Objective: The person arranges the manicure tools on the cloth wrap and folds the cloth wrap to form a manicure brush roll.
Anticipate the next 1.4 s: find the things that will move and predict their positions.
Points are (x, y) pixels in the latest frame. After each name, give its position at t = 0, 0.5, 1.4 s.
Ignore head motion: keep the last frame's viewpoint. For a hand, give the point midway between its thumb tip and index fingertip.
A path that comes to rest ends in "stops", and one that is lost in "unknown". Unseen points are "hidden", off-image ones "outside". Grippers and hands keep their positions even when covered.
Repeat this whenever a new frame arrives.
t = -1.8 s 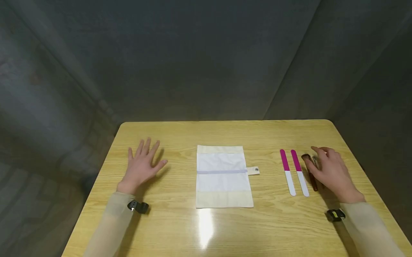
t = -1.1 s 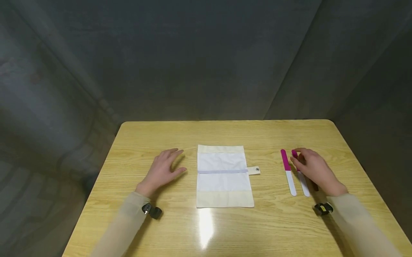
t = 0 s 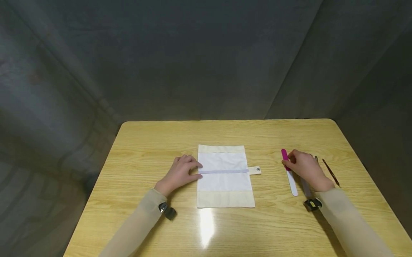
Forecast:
pink and white nail file: (290, 172) (289, 171) (276, 168)
right hand: (291, 163) (289, 162) (277, 154)

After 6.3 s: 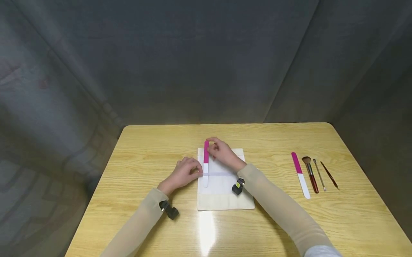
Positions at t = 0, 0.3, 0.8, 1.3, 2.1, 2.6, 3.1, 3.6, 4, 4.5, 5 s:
pink and white nail file: hidden (206, 168) (205, 172) (206, 174) (206, 179) stops

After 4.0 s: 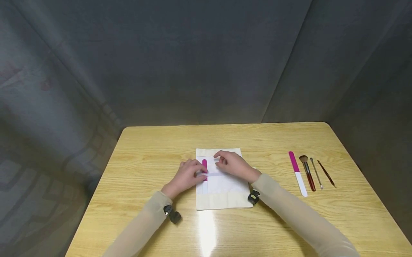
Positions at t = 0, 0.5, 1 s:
right hand: (217, 162) (230, 163) (247, 164)

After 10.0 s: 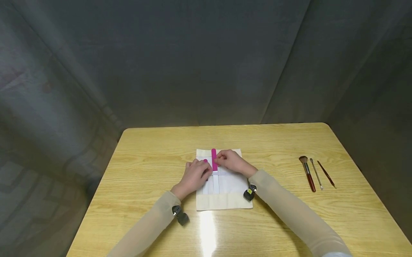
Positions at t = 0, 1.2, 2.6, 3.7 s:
pink and white nail file: (215, 171) (216, 178) (215, 181) (216, 181)
right hand: (218, 162) (219, 170) (217, 163) (242, 163)

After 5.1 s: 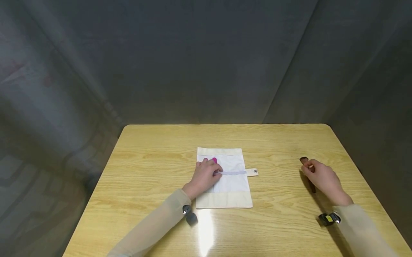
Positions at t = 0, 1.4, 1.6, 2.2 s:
large brush with red-brown handle: (308, 174) (299, 173) (294, 170) (268, 163)
right hand: (309, 169) (304, 171) (299, 168) (273, 160)

